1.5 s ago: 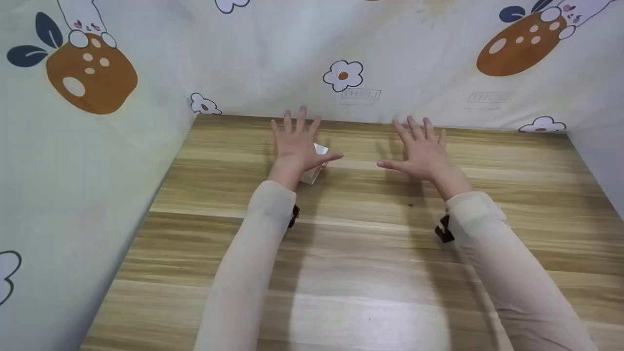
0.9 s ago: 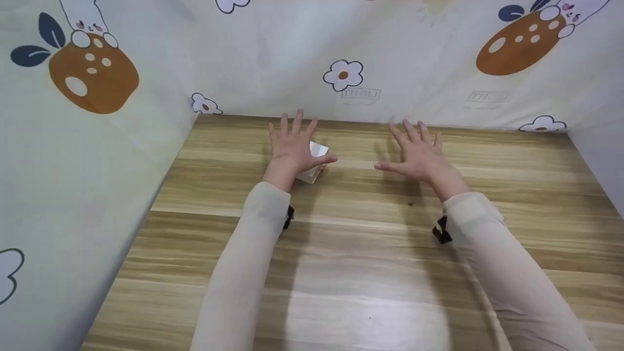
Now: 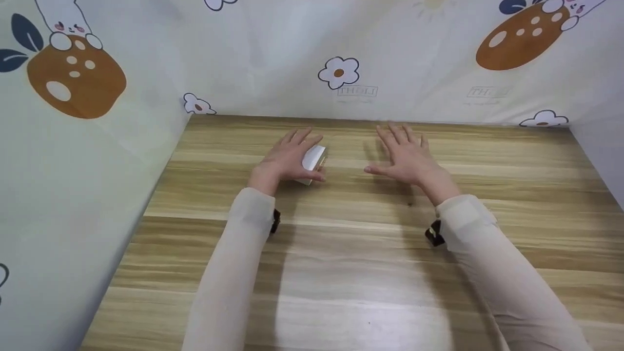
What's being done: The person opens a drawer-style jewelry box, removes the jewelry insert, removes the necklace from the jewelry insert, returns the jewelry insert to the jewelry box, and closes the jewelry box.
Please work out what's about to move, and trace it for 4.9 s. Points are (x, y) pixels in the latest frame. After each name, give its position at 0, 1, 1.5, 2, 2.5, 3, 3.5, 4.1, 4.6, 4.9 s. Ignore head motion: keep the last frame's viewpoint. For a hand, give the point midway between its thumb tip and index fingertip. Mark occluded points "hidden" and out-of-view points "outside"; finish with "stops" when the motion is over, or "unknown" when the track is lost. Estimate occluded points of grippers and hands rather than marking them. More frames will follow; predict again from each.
left hand: (319, 160) (305, 165) stops

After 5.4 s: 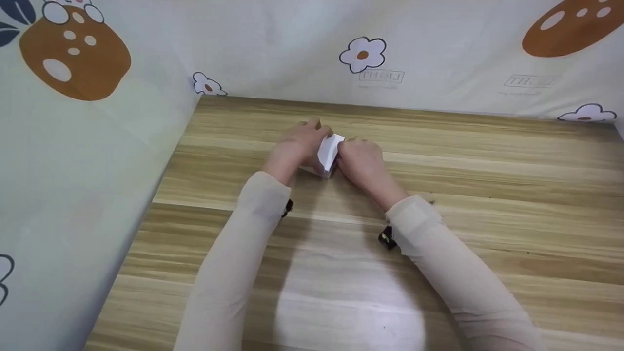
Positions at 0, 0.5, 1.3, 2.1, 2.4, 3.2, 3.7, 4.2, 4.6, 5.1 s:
right hand: (340, 157) (342, 157) (344, 160) (350, 162) (351, 163) (356, 166) (359, 167) (361, 168) stops

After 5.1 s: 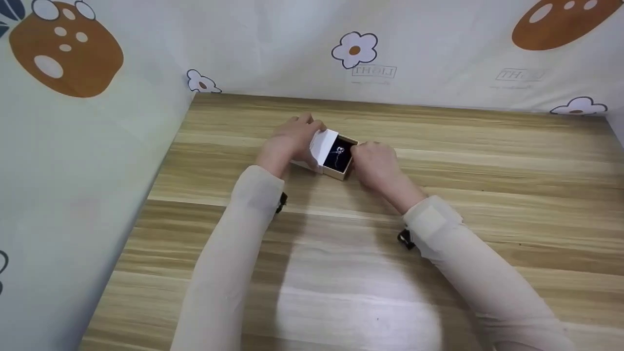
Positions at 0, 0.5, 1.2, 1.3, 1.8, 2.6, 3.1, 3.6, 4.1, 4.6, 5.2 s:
right hand: (357, 163) (359, 164) (362, 165) (362, 166) (363, 167) (369, 168) (372, 167) (368, 158) (358, 154) (348, 154) (343, 153)

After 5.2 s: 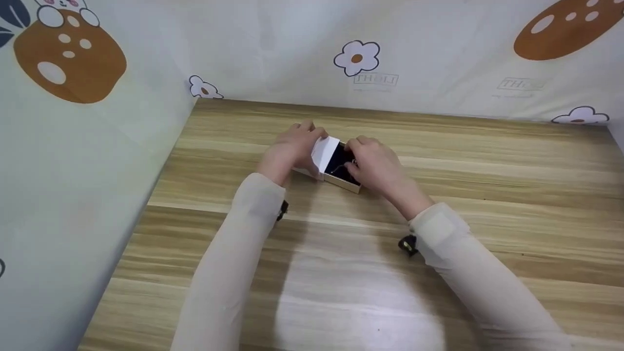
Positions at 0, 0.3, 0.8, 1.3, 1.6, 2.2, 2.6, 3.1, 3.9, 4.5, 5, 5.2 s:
silver pendant necklace: (341, 167) (341, 167) (341, 167) (341, 167) (341, 167) (341, 167) (341, 167) (341, 167) hidden hidden (329, 167) (329, 167)

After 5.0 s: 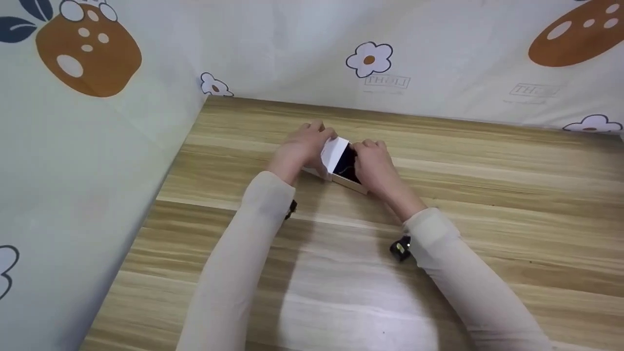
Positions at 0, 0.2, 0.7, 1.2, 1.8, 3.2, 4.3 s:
black foam jewelry insert: (347, 163) (347, 164) (349, 165) (352, 165) (354, 164) (362, 157) (375, 127)
silver pendant necklace: (348, 168) (348, 168) (350, 169) (356, 169) (359, 169) (360, 171) (358, 144)
right hand: (351, 154) (348, 155) (349, 157) (353, 152) (357, 150) (369, 141) (388, 139)

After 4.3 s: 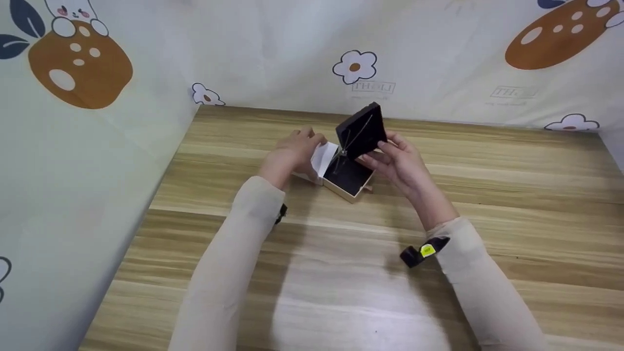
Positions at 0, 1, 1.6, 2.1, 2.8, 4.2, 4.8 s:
black foam jewelry insert: (362, 132) (387, 114) (398, 115) (398, 118) (392, 123) (388, 131) (388, 129)
silver pendant necklace: (346, 148) (386, 130) (394, 130) (392, 134) (386, 139) (380, 145) (378, 142)
left hand: (319, 166) (361, 158) (380, 139) (381, 137) (380, 142) (375, 154) (374, 149)
right hand: (375, 143) (393, 134) (403, 136) (403, 141) (399, 145) (395, 147) (398, 141)

